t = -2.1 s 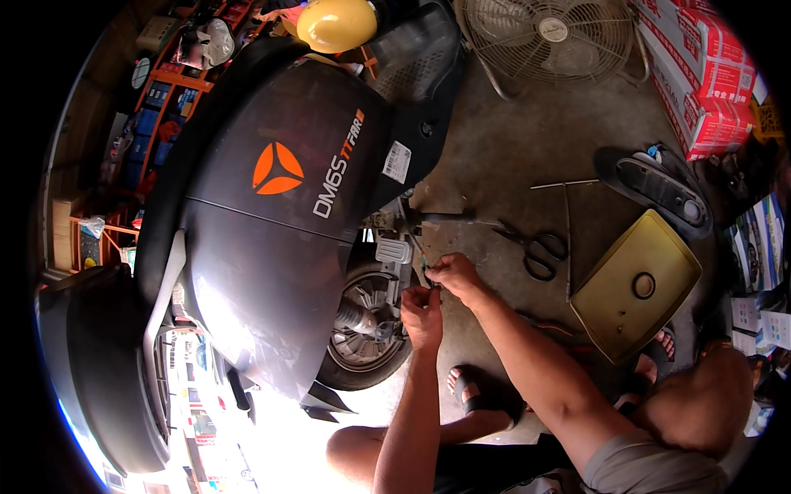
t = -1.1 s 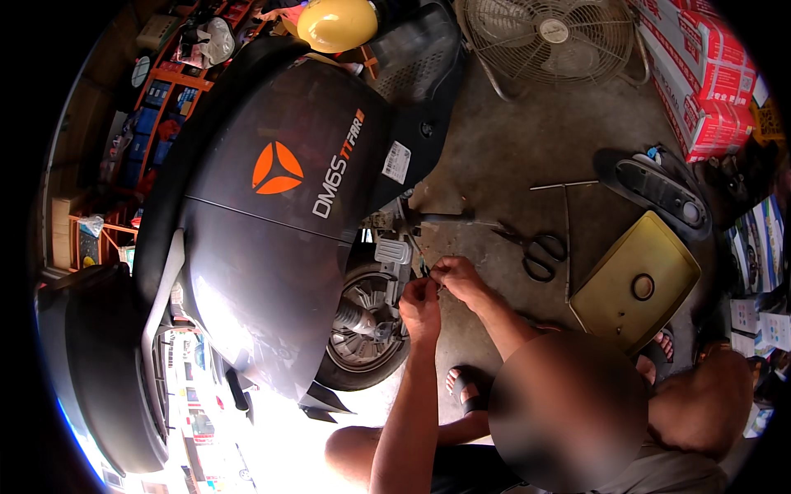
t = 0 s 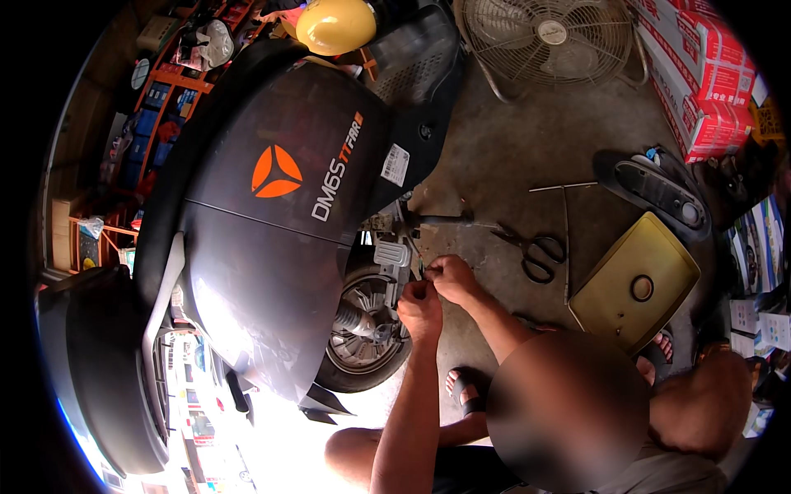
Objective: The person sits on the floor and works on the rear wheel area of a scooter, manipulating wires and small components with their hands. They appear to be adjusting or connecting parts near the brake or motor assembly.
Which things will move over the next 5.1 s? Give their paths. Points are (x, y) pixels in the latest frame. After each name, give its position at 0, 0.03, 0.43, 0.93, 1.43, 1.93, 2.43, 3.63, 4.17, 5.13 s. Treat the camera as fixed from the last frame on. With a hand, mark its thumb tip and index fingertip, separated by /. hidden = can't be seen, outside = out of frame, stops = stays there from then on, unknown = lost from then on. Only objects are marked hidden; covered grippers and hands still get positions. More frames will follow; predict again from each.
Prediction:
right hand: (428, 273)/(429, 275) (427, 273)/(429, 274) (428, 271)/(429, 274) (428, 276)/(432, 274) (430, 275)/(434, 275) (436, 268)/(437, 273) (436, 267)/(433, 271) (453, 290)/(448, 289) (446, 288)/(445, 290) (467, 282)/(466, 280)

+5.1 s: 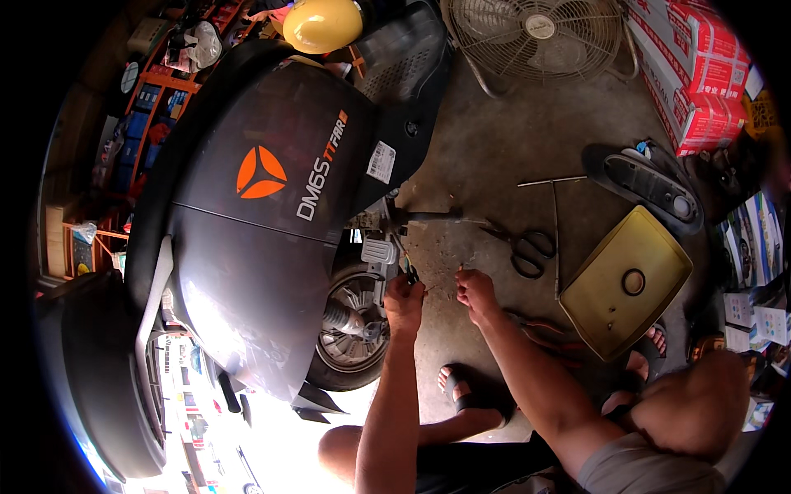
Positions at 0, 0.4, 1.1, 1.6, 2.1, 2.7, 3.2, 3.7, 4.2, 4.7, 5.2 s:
black cable with thin colored wires: (412, 273) (412, 271) (414, 273) (414, 272) (414, 272) (413, 271) (415, 270) (416, 266) (415, 260) (412, 257) (411, 254)
left hand: (420, 283)/(410, 276) (421, 283)/(412, 277) (425, 290)/(420, 285) (427, 289)/(425, 290) (430, 288)/(426, 287) (430, 287)/(426, 287) (429, 290)/(427, 288) (432, 289)/(431, 288) (419, 269)/(409, 272) (419, 266)/(412, 270) (416, 262)/(411, 258)
right hand: (456, 279)/(455, 276) (442, 278)/(440, 279) (432, 279)/(435, 279) (439, 261)/(442, 261) (413, 257)/(425, 255) (413, 258)/(421, 252) (421, 256)/(427, 254) (428, 255)/(432, 254) stops

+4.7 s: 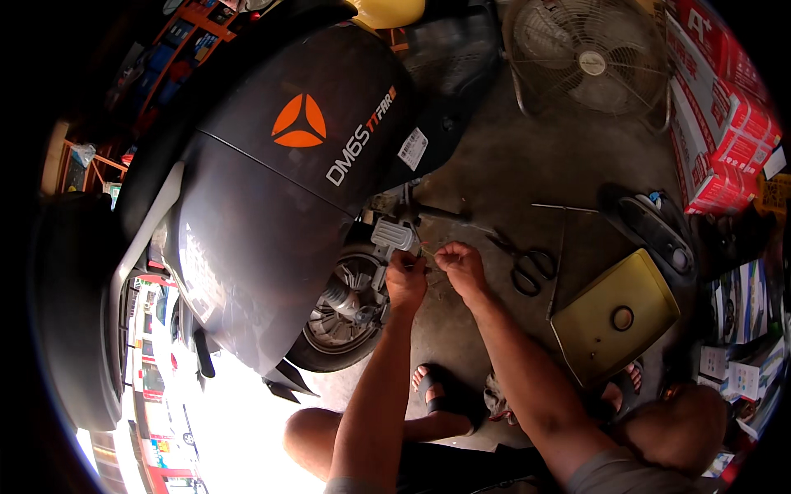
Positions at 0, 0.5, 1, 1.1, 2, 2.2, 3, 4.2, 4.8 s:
right hand: (436, 257)/(437, 256) (438, 256)/(440, 256) (453, 265)/(454, 262) (454, 267)/(454, 265) (437, 266)/(439, 261) (434, 265)/(436, 260) stops

